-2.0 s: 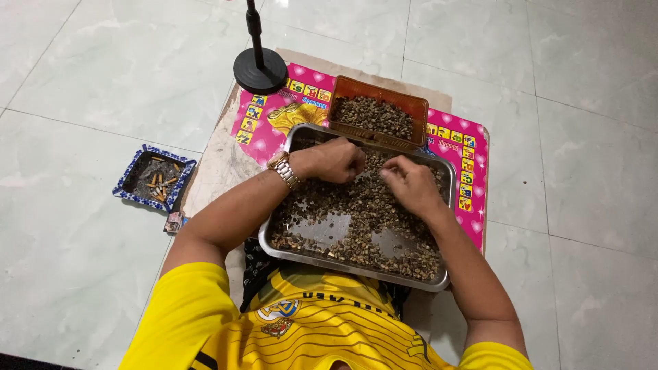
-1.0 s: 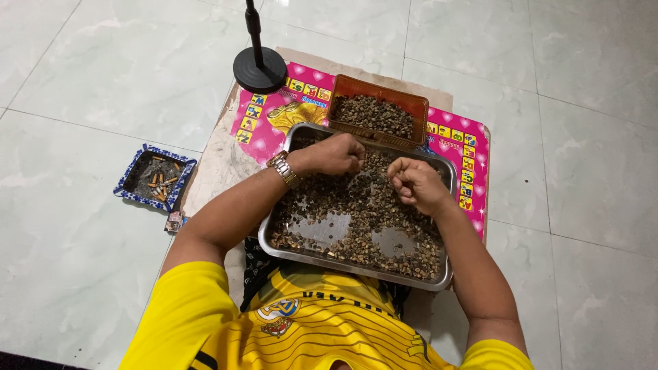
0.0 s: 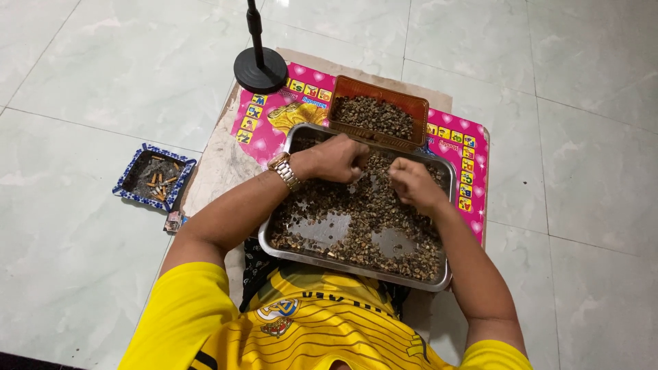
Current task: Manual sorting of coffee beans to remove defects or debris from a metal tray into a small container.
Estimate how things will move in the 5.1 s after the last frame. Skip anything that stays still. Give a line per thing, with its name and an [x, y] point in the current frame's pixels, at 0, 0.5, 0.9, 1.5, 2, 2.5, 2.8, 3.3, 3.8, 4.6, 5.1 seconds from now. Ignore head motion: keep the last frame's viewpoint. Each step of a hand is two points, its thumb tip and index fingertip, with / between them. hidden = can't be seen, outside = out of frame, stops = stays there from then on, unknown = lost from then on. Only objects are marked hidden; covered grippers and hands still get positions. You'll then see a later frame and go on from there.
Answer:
pile of coffee beans: [366, 203] [366, 204] [366, 204] [366, 204] [366, 204] [366, 203] [366, 203] [366, 203] [368, 200] [366, 200] [371, 189]
left hand: [356, 172]/[357, 170] [355, 185]/[357, 180] [353, 178]/[352, 179] [356, 192]/[358, 187] [356, 174]/[359, 172] [351, 179]/[352, 177] [354, 179]/[354, 180] [350, 184]/[349, 185] [386, 120]/[391, 104] [353, 249]/[355, 243] [341, 180]/[333, 162]
right hand: [391, 170]/[390, 175] [376, 194]/[376, 177] [376, 191]/[376, 190] [408, 161]/[400, 168] [378, 193]/[377, 179] [378, 192]/[378, 188] [417, 164]/[410, 168] [384, 178]/[389, 197] [420, 101]/[404, 98] [379, 233]/[370, 221] [381, 204]/[401, 167]

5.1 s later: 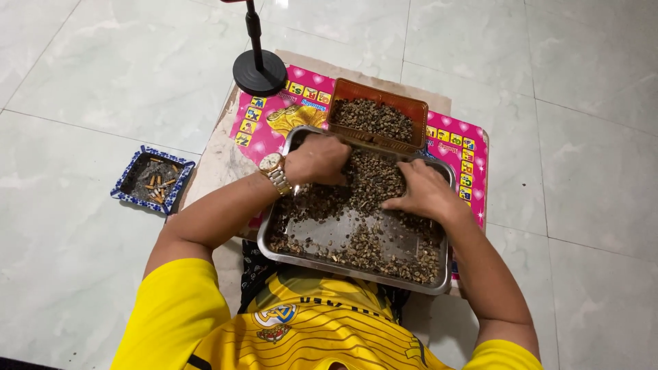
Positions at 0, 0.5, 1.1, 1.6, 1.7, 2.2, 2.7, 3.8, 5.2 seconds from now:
pile of coffee beans: [370, 191] [366, 205] [367, 203] [366, 203] [366, 203] [366, 205] stops
left hand: [341, 182]/[333, 164] [351, 191]/[361, 184] [363, 184]/[367, 180] [362, 169]/[369, 167] [362, 180]/[366, 174] [356, 189]/[356, 186] [368, 172]/[363, 175] [360, 174]/[357, 184] [353, 202]/[354, 197]
right hand: [381, 207]/[400, 169] [372, 198]/[367, 183] [376, 179]/[375, 178] [385, 178]/[378, 174] [388, 178]/[380, 175] [374, 199]/[373, 197] [381, 172]/[385, 179] [376, 178]/[378, 182] [370, 208]/[368, 198]

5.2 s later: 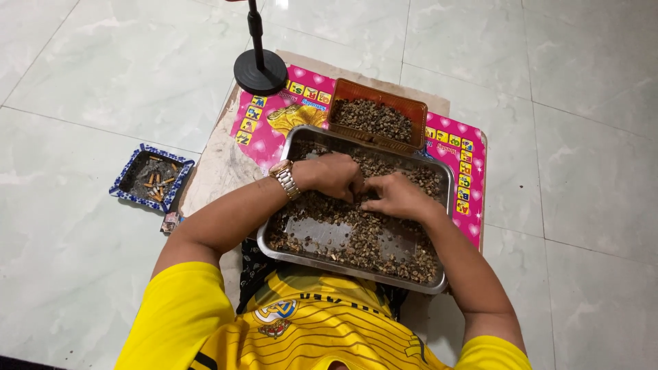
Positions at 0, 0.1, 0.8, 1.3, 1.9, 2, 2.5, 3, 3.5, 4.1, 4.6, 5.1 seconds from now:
left hand: [352, 200]/[353, 195] [353, 198]/[354, 195] [359, 174]/[352, 180] [353, 189]/[354, 185] [362, 184]/[358, 187] [366, 178]/[361, 185] [355, 195]/[354, 193] [364, 163]/[358, 173] [366, 136]/[360, 139] [368, 150]/[374, 150] [336, 183]/[335, 173] [353, 213]/[357, 192]
right hand: [369, 207]/[367, 196] [367, 205]/[365, 200] [389, 171]/[380, 167] [366, 204]/[365, 199] [384, 172]/[386, 173] [393, 166]/[396, 168] [392, 170]/[390, 164] [383, 168]/[378, 177] [374, 176]/[372, 187] [398, 121]/[398, 120] [395, 171]/[394, 160] [367, 215]/[375, 182]

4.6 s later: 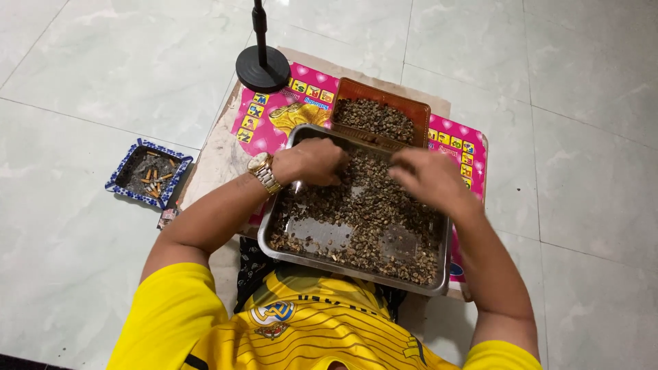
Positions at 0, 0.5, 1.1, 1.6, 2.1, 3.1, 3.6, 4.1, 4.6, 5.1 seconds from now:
left hand: [336, 183]/[334, 172] [352, 213]/[356, 192] [363, 185]/[366, 184] [358, 177]/[364, 179] [359, 175]/[366, 177] [357, 166]/[365, 173] [350, 191]/[349, 189] [362, 177]/[360, 182] [348, 193]/[349, 191] [364, 164]/[353, 179]
right hand: [395, 171]/[394, 161] [367, 215]/[375, 182] [375, 189]/[368, 183] [389, 180]/[378, 171] [381, 177]/[374, 182] [384, 176]/[384, 179] [379, 188]/[378, 187] [381, 182]/[376, 185] [371, 197]/[371, 195] [404, 177]/[395, 177]

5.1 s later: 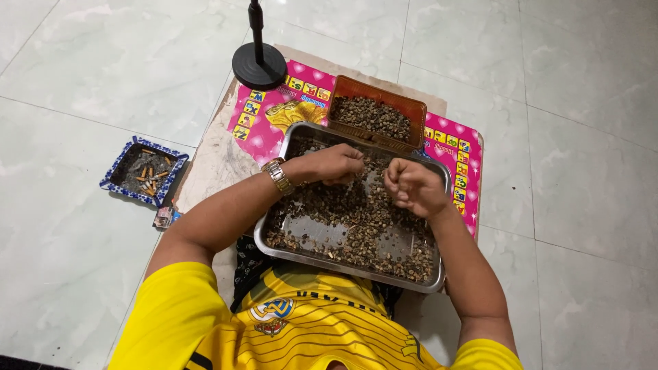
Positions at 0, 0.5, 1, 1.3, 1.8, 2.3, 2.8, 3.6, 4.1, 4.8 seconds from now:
pile of coffee beans: [360, 203] [359, 208] [360, 206] [359, 205] [359, 208] [359, 207] [360, 208] [360, 208] [359, 207] [346, 205]
left hand: [362, 162]/[351, 177] [347, 204]/[349, 199] [365, 181]/[351, 189] [364, 178]/[357, 181] [345, 200]/[342, 199] [350, 190]/[340, 192] [360, 182]/[356, 181] [367, 145]/[368, 149] [343, 191]/[341, 181] [322, 192]/[329, 187]
right hand: [402, 175]/[393, 175] [362, 203]/[361, 198] [373, 186]/[372, 188] [388, 174]/[383, 181] [365, 203]/[365, 203] [384, 181]/[383, 185] [378, 196]/[375, 197] [414, 118]/[402, 118] [373, 191]/[375, 177] [349, 202]/[352, 203]

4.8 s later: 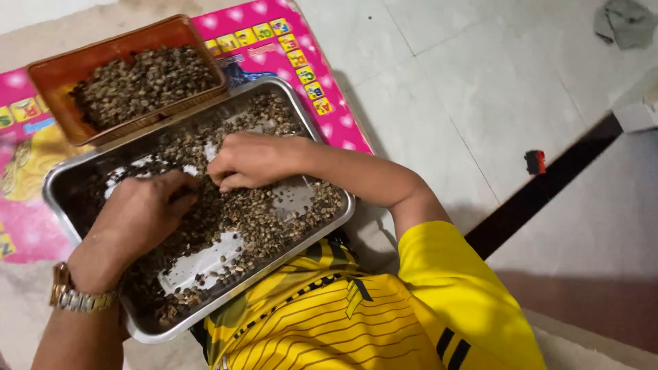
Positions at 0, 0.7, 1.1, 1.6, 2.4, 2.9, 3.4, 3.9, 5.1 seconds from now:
pile of coffee beans: [218, 201] [247, 202] [246, 195] [243, 190] [245, 186] [253, 196] [248, 201] stops
left hand: [185, 202]/[191, 188] [223, 198]/[222, 189] [221, 184]/[217, 181] [219, 168]/[223, 164] [196, 146]/[194, 134] [232, 186]/[230, 180] [228, 183]/[229, 183] [216, 168]/[216, 167] [226, 182]/[227, 181]
right hand: [227, 187]/[231, 186] [250, 184]/[251, 177] [244, 169]/[245, 166] [237, 163]/[239, 161] [247, 138]/[243, 124] [256, 182]/[249, 178] [249, 192]/[248, 178] [251, 178]/[250, 175] [253, 179]/[247, 176]

